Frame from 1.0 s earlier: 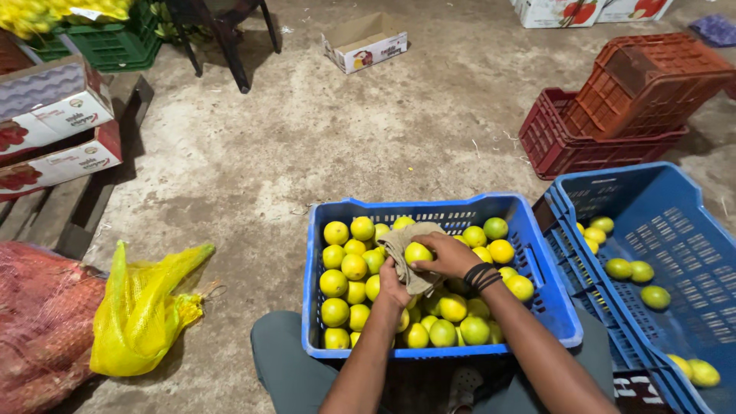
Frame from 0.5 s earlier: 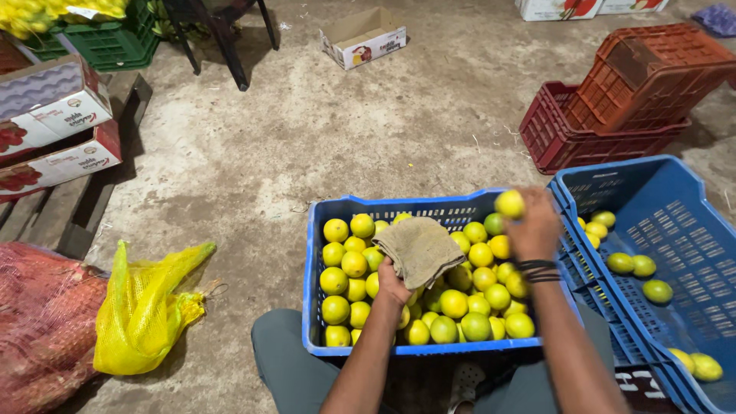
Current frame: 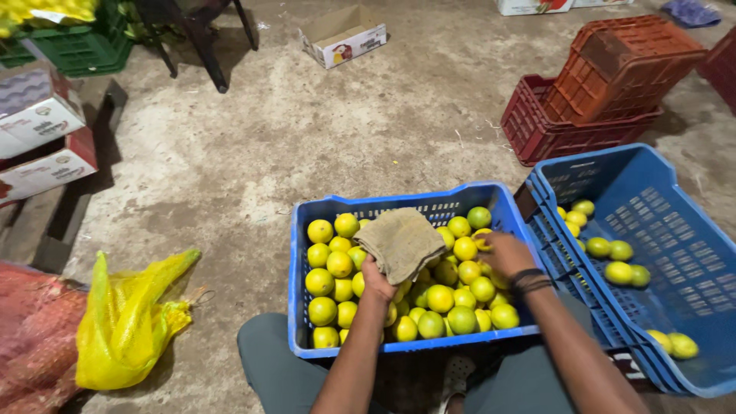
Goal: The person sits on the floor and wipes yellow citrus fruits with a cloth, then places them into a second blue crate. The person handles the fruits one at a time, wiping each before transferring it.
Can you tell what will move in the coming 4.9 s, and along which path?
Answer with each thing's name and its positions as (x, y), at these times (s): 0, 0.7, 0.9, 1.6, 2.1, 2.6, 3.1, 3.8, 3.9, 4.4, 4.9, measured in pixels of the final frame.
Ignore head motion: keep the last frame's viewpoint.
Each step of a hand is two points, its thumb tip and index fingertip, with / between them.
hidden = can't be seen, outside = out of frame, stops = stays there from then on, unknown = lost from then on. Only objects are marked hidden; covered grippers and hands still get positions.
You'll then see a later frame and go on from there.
beige wiping cloth: (401, 243) (402, 246) (402, 246) (385, 241) (388, 244) (385, 244) (381, 241) (378, 230) stops
yellow citrus fruit: (483, 239) (478, 243) (477, 247) (399, 251) (405, 243) (400, 247) (395, 247) (382, 244) (382, 255) (392, 251) (392, 250)
left hand: (375, 244)/(394, 230) (376, 246)/(395, 234) (375, 247)/(393, 234) (377, 249)/(393, 239) (379, 247)/(395, 236) (378, 248)/(394, 236) (377, 248)/(393, 236) (364, 246)/(383, 233) (365, 246)/(385, 233) (360, 240)/(386, 228) (358, 240)/(386, 227)
right hand: (478, 258)/(477, 238) (479, 253)/(475, 229) (474, 253)/(470, 231) (403, 266)/(396, 240) (402, 257)/(405, 234) (394, 258)/(400, 236) (391, 259)/(397, 236) (376, 261)/(386, 234) (380, 265)/(384, 239) (391, 261)/(389, 237) (390, 264)/(391, 238)

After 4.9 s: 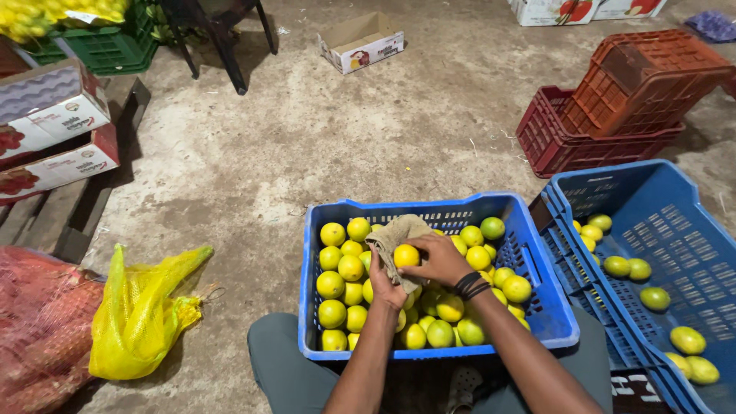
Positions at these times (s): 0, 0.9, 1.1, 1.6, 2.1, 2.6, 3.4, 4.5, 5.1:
yellow citrus fruit: (406, 256) (417, 241) (415, 259) (415, 259) (408, 254) (415, 254) (412, 251) (408, 248) (413, 243)
left hand: (371, 245)/(399, 234) (387, 247)/(407, 239) (388, 248)/(410, 241) (389, 249)/(410, 240) (384, 250)/(405, 241) (372, 247)/(410, 240) (382, 244)/(402, 234) (372, 237)/(398, 228) (372, 239)/(400, 230)
right hand: (403, 271)/(404, 245) (407, 250)/(416, 227) (413, 269)/(412, 245) (414, 271)/(414, 246) (408, 268)/(406, 238) (415, 267)/(411, 240) (412, 263)/(409, 235) (406, 260)/(410, 234) (409, 256)/(413, 231)

